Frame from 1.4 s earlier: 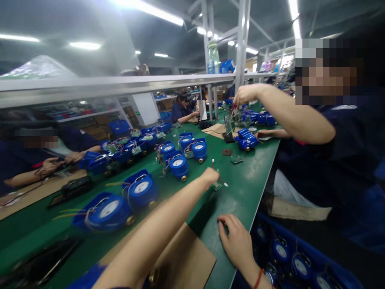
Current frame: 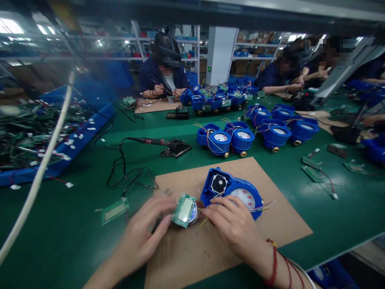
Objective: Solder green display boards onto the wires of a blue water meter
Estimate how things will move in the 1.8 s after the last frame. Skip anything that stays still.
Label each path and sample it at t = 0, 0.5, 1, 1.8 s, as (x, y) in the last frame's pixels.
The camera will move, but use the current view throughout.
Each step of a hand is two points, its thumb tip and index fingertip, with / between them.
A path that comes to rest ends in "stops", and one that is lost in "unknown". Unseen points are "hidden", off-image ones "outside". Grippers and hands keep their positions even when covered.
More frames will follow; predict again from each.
green display board with round battery: (185, 210) (188, 208) (190, 202) (185, 214)
left hand: (168, 219)/(176, 209) (190, 216)/(195, 211) (191, 214)/(201, 213) (179, 228)/(187, 205)
right hand: (212, 216)/(203, 212) (209, 210)/(202, 210) (208, 217)/(202, 212) (205, 209)/(198, 211)

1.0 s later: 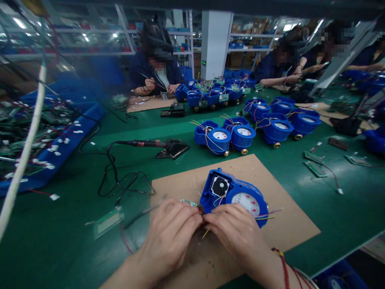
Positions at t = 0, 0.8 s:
green display board with round battery: (190, 209) (186, 221)
left hand: (192, 225)/(203, 222) (179, 239)/(187, 213)
right hand: (211, 226)/(204, 221) (207, 218)/(200, 220)

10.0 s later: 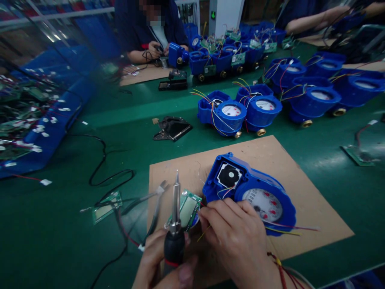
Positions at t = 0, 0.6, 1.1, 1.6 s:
black and red soldering iron: (174, 237) (184, 235) (177, 233) (176, 220)
left hand: (177, 253)/(186, 252) (181, 252)/(195, 262) (178, 248)/(189, 257) (177, 242)/(185, 242)
right hand: (205, 213)/(203, 216) (206, 215)/(204, 218) (205, 214)/(203, 218) (212, 226)/(202, 222)

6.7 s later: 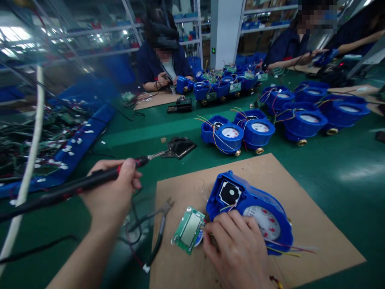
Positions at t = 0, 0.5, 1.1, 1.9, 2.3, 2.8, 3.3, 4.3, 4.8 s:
black and red soldering iron: (111, 173) (151, 141) stops
left hand: (137, 156)/(131, 161) (171, 142)/(172, 150) (186, 222)/(187, 215) (185, 222)/(184, 212) (187, 213)/(182, 204) (248, 258)/(255, 239) (251, 261)/(249, 255) outside (180, 271)/(179, 272)
right hand: (211, 226)/(213, 238) (210, 227)/(212, 238) (209, 231)/(209, 233) (210, 230)/(207, 231) (295, 267)/(288, 254) (319, 241)/(312, 226) (352, 269)/(349, 254) outside/(295, 272) (203, 271)/(194, 269)

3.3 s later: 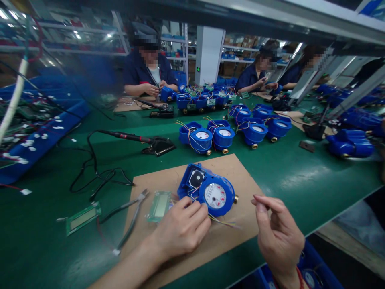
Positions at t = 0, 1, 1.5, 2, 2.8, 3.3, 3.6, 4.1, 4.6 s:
left hand: (205, 219)/(206, 218) (190, 238)/(201, 232) (150, 223)/(149, 223) (145, 227)/(151, 226) (149, 241)/(157, 235) (136, 234)/(133, 223) (160, 222)/(148, 197) (147, 182)/(146, 173) unknown
right hand: (258, 208)/(256, 200) (236, 225)/(226, 212) (168, 223)/(161, 223) (166, 225)/(160, 226) (166, 234)/(167, 234) (177, 216)/(174, 220) (177, 218)/(171, 220) (177, 218)/(170, 221) (179, 220)/(170, 220)

